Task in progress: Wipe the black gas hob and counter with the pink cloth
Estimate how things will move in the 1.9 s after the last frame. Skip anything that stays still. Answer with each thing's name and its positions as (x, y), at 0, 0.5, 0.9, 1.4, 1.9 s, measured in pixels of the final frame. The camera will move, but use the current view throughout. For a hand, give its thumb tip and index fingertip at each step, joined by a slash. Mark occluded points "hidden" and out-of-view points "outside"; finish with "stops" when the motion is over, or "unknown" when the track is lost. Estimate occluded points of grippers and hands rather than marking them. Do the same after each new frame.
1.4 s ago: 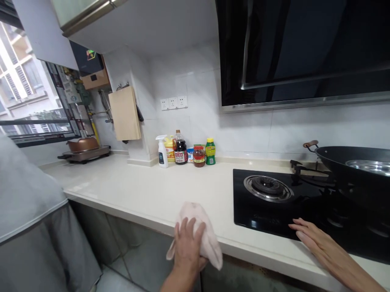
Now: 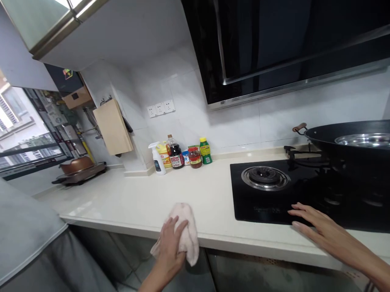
pink cloth: (179, 234) (173, 234) (162, 226) (167, 214) (221, 195)
left hand: (182, 243)/(186, 224) (165, 244)/(181, 224) (155, 228)/(160, 212) (181, 204)/(178, 196) (236, 195)/(227, 185)

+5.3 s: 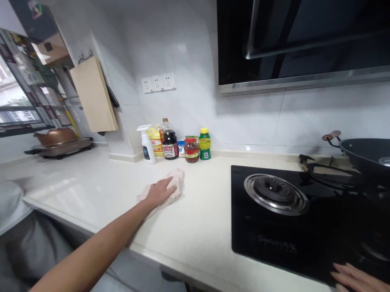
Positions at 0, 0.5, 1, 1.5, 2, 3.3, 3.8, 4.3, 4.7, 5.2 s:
pink cloth: (165, 190) (171, 235) (209, 245) (235, 230) (243, 190) (239, 188) (250, 165) (296, 178) (326, 205) (321, 225)
left hand: (174, 187)/(172, 179) (180, 241)/(184, 218) (217, 231)/(217, 223) (257, 237)/(255, 217) (255, 180)/(251, 175) (249, 180)/(243, 172) (254, 166)/(249, 160) (310, 185)/(301, 179) (357, 220)/(337, 199) (368, 260)/(342, 231)

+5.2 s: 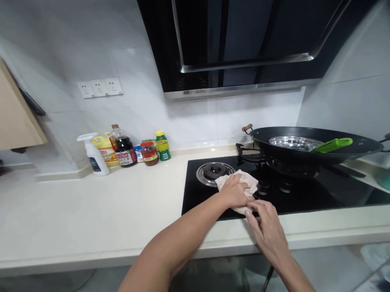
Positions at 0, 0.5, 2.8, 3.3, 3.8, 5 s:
pink cloth: (239, 189) (206, 191) (261, 227) (287, 226) (256, 231) (181, 246)
left hand: (257, 200)/(250, 189) (217, 195)/(211, 183) (290, 265)/(283, 231) (309, 251)/(301, 215) (271, 252)/(266, 236) (176, 265)/(183, 234)

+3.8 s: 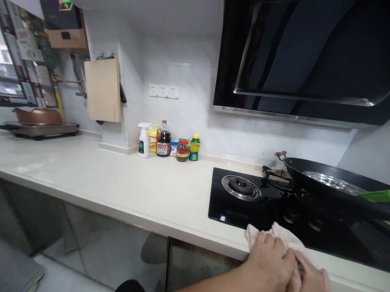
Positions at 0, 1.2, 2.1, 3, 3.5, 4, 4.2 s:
pink cloth: (277, 250) (208, 232) (314, 257) (367, 270) (364, 251) (318, 242) (318, 243)
left hand: (292, 272)/(289, 256) (199, 247)/(211, 223) (285, 282)/(303, 249) (219, 210)/(220, 209) (218, 215)/(220, 212) stops
right hand: (289, 266)/(287, 252) (217, 248)/(214, 225) (279, 266)/(292, 248) (354, 264)/(354, 255) (332, 229)/(332, 224) (300, 224)/(294, 217) (302, 225)/(296, 217)

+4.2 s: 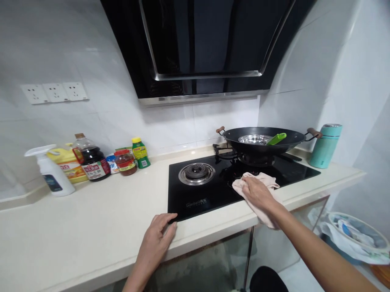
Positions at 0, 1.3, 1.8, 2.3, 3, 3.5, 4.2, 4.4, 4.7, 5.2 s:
pink cloth: (257, 193) hidden (196, 163) (175, 172) (197, 193) (216, 186) (200, 201) (227, 194) (226, 202) (190, 224)
left hand: (175, 224)/(179, 217) (183, 234)/(182, 218) unknown

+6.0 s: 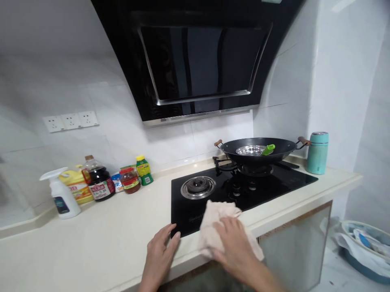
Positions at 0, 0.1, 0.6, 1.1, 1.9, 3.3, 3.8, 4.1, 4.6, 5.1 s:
pink cloth: (224, 230) (196, 245) (221, 240) (291, 201) (195, 243) (202, 252) outside (148, 282) (204, 253) outside
left hand: (177, 234)/(176, 227) (175, 233)/(176, 227) (177, 234)/(176, 228) (178, 235)/(177, 228) (207, 275)/(193, 232) (218, 274)/(212, 243) outside/(101, 290) outside/(155, 270) (214, 275)/(210, 254) outside/(93, 289)
right hand: (211, 250)/(212, 228) (186, 288)/(184, 244) (233, 253)/(215, 236) (297, 216)/(291, 197) (190, 260)/(177, 246) (238, 215)/(232, 213) (237, 217)/(232, 214) (237, 217)/(232, 214) (238, 221)/(233, 216) (235, 224)/(232, 216)

